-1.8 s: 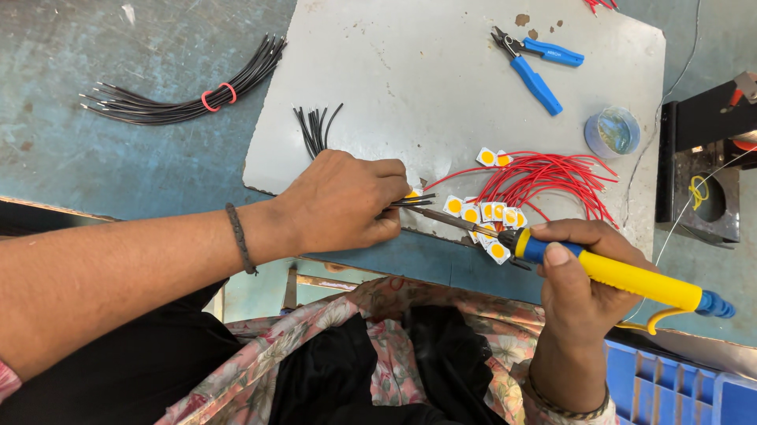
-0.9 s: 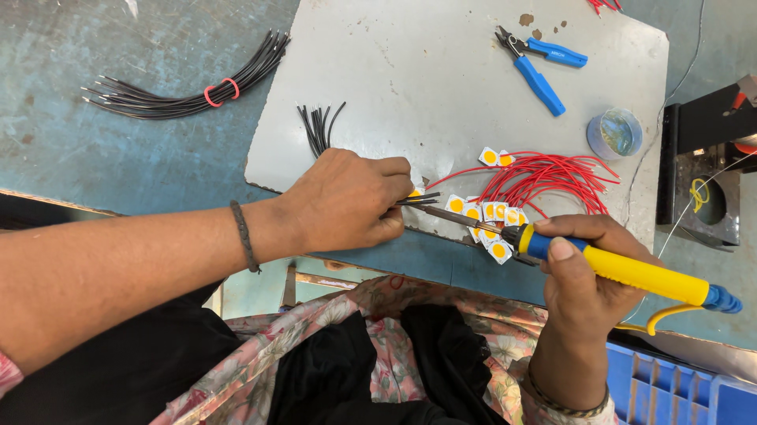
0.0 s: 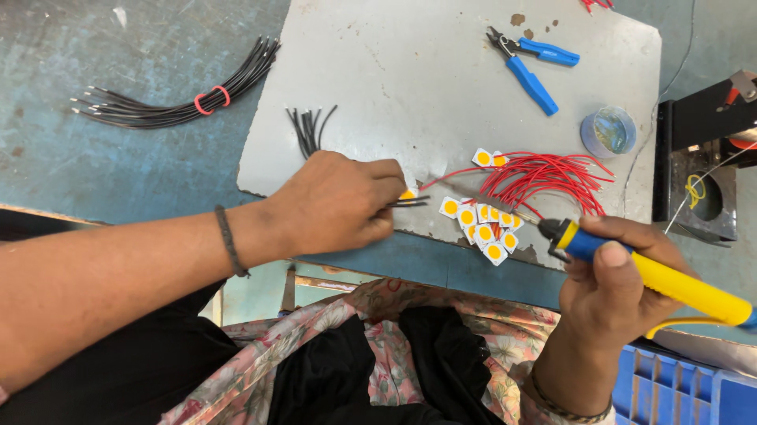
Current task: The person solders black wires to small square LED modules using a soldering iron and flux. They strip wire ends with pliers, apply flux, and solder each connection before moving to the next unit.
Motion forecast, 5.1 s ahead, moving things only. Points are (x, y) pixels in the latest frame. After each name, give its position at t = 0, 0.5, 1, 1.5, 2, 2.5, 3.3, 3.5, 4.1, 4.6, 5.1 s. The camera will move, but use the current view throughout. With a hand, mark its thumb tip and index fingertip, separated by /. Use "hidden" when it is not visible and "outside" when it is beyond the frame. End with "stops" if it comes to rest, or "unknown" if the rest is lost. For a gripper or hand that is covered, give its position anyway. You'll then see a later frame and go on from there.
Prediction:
yellow and blue soldering iron: (609, 255) (535, 215) (564, 223) (600, 253) (623, 283) (643, 306) (589, 284) (587, 279) (583, 283) (584, 284) (594, 283)
loose bunch of black wires: (331, 176) (338, 153) (363, 195) (359, 189) (354, 190) (354, 191) (357, 194) stops
square LED module with red wire: (407, 194) (408, 174) (409, 172) stops
left hand: (383, 210)/(381, 199) (403, 157)/(378, 160) (407, 217)/(411, 198) (408, 224)/(400, 212) (403, 224)/(410, 205) (403, 234)/(419, 203) stops
right hand: (612, 249)/(600, 229) (509, 239)/(518, 212) (542, 249)/(552, 222) (586, 293)/(601, 254) (624, 316)/(642, 263) (658, 304)/(650, 293) (574, 265)/(574, 257) (570, 262)/(570, 253) (562, 265)/(564, 261) (561, 266)/(564, 263) (574, 266)/(577, 259)

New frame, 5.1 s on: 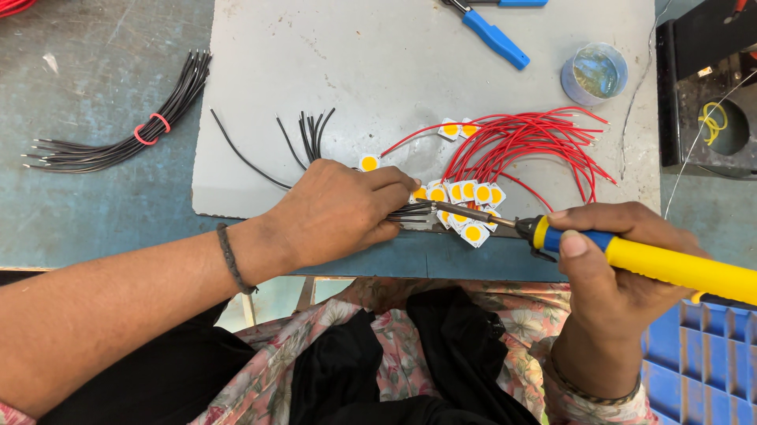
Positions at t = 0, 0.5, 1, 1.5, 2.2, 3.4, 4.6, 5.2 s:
yellow and blue soldering iron: (594, 246) (591, 245) (619, 235) (487, 185) (476, 174) (496, 178) (602, 260) (583, 255)
loose bunch of black wires: (338, 188) (341, 188) (338, 186) (310, 146) (332, 199) (325, 200) (340, 211) (339, 212)
square LED module with red wire: (419, 192) (420, 193) (418, 195) (407, 153) (407, 165) stops
square LED module with red wire: (438, 195) (438, 195) (438, 195) (438, 195) (417, 211) (412, 208) stops
left hand: (390, 224)/(401, 193) (391, 223)/(400, 194) (390, 222)/(397, 196) (374, 150)/(366, 136) (380, 226)/(392, 205) (379, 234)/(391, 204) (383, 236)/(381, 225) (382, 236)/(381, 227)
right hand: (568, 231)/(573, 222) (566, 229)/(569, 222) (612, 223)/(613, 213) (462, 215)/(467, 193) (434, 215)/(450, 182) (453, 212)/(475, 176) (586, 251)/(585, 241) (562, 247)/(564, 235)

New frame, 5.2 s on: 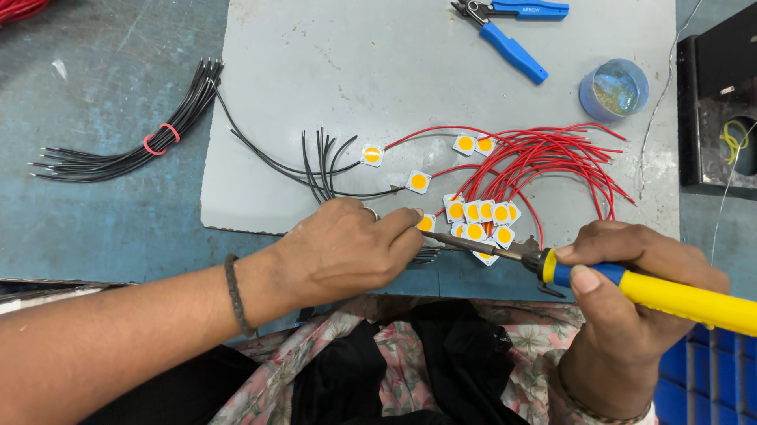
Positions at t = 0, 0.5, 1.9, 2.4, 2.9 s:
yellow and blue soldering iron: (601, 281) (623, 285) (607, 278) (597, 286) (616, 281)
right hand: (579, 272)/(579, 257) (599, 280)/(595, 260) (583, 267)/(583, 253) (573, 277)/(576, 256) (591, 263)/(591, 243)

